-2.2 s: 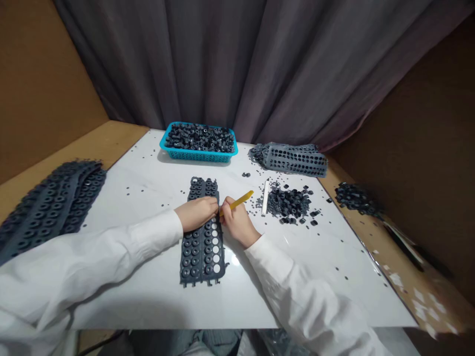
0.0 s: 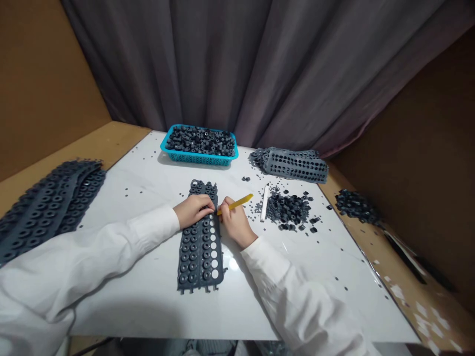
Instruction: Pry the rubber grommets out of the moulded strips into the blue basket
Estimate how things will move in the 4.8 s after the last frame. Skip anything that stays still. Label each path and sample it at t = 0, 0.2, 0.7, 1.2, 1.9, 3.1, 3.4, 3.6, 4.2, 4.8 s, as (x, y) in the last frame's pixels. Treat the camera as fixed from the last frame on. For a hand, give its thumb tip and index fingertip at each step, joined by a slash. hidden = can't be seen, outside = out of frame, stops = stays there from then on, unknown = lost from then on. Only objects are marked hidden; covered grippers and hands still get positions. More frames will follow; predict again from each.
yellow craft knife: (235, 205) (240, 207) (241, 208) (240, 209) (243, 210) (237, 207) (236, 207) (237, 208) (240, 208) (232, 211)
left hand: (213, 209)/(212, 212) (214, 212)/(215, 214) (212, 215)/(216, 214) (213, 207)/(215, 208) (212, 285)/(209, 295) (215, 213)/(212, 215) stops

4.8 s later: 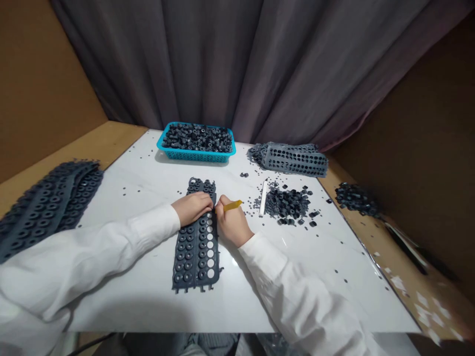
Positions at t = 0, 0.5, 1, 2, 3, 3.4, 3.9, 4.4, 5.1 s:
yellow craft knife: (229, 207) (240, 204) (233, 207) (246, 209) (255, 224) (254, 229) (254, 234) (255, 248) (258, 230)
small black rubber grommet: hidden hidden hidden (216, 202) (211, 217) stops
left hand: (211, 208)/(209, 212) (210, 210)/(211, 212) (211, 211)/(211, 212) (216, 202)/(216, 203) (209, 210)/(211, 218) stops
right hand: (219, 203)/(219, 211) (225, 200)/(221, 209) (219, 202)/(218, 212) (231, 195)/(225, 201) (223, 219)/(225, 219) (222, 220)/(225, 221) (221, 222)/(222, 222) (221, 225)/(218, 223) (222, 221)/(225, 222)

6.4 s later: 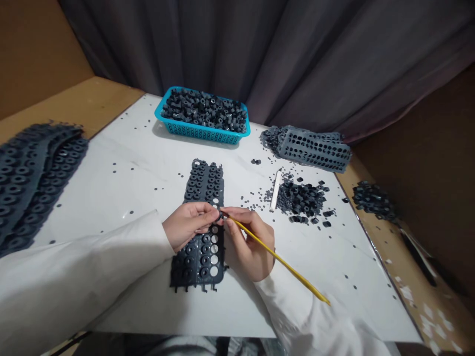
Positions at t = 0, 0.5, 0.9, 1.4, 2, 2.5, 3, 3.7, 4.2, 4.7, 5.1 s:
yellow craft knife: (275, 256) (278, 232) (277, 236) (277, 244) (278, 254) (275, 234) (278, 240) (277, 236) (279, 241) (279, 255) (272, 266)
right hand: (229, 225)/(228, 224) (237, 213)/(238, 215) (232, 217)/(235, 220) (232, 219)/(233, 221) (230, 222)/(230, 222) (232, 218)/(236, 220) (232, 218)/(235, 221) (235, 214)/(237, 216) (233, 220)/(235, 221) (231, 222)/(231, 223) (232, 224)/(228, 221)

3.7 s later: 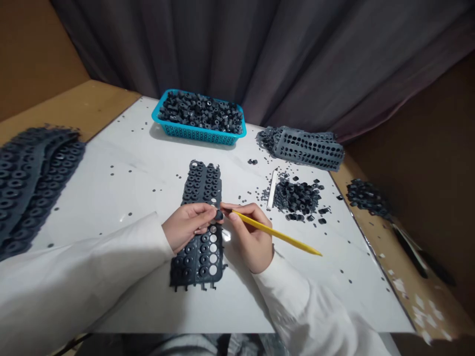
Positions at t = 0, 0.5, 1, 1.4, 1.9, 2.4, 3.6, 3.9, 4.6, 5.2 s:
yellow craft knife: (273, 232) (275, 238) (275, 251) (269, 262) (274, 239) (272, 243) (277, 239) (271, 234) (270, 253) (272, 237)
right hand: (232, 213)/(234, 215) (230, 218)/(233, 220) (229, 221)/(229, 222) (230, 223)/(225, 220) (232, 216)/(233, 217) (228, 219)/(229, 220) (234, 214)/(234, 214) (230, 216)/(232, 218) (227, 221)/(224, 220) (231, 218)/(231, 220)

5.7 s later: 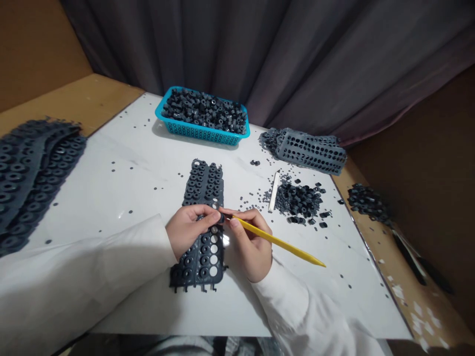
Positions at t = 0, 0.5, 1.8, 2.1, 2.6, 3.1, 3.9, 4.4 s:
yellow craft knife: (275, 240) (276, 242) (275, 244) (275, 250) (278, 231) (274, 227) (291, 203) (251, 192)
left hand: (221, 213)/(219, 220) (222, 213)/(220, 220) (221, 211)/(217, 217) (222, 213)/(218, 219) (217, 100)/(216, 102) (213, 91)/(216, 90) (216, 197)/(215, 193) (213, 197)/(218, 191)
right hand: (233, 218)/(234, 221) (233, 219)/(234, 222) (232, 220)/(233, 220) (232, 222)/(231, 222) (244, 207)/(240, 209) (245, 207)/(239, 209) (262, 192)/(264, 196) (232, 192)/(231, 195)

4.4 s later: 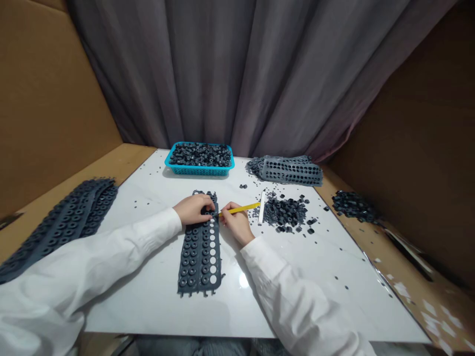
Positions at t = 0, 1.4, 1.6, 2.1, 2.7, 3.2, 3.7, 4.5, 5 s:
yellow craft knife: (239, 209) (240, 210) (239, 210) (237, 207) (241, 210) (238, 208) (237, 208) (246, 200) (238, 198)
left hand: (210, 217)/(214, 212) (213, 216)/(215, 216) (213, 217)/(216, 215) (215, 213)/(213, 216) (212, 214)/(214, 216) (213, 215)/(214, 216) (216, 214)/(214, 217) (215, 197)/(216, 196) (212, 195)/(217, 194)
right hand: (224, 211)/(223, 214) (224, 211)/(224, 214) (224, 212)/(223, 214) (223, 212)/(223, 214) (224, 211)/(224, 214) (223, 212)/(223, 214) (222, 211)/(223, 214) (228, 201)/(229, 204) (223, 204)/(224, 207)

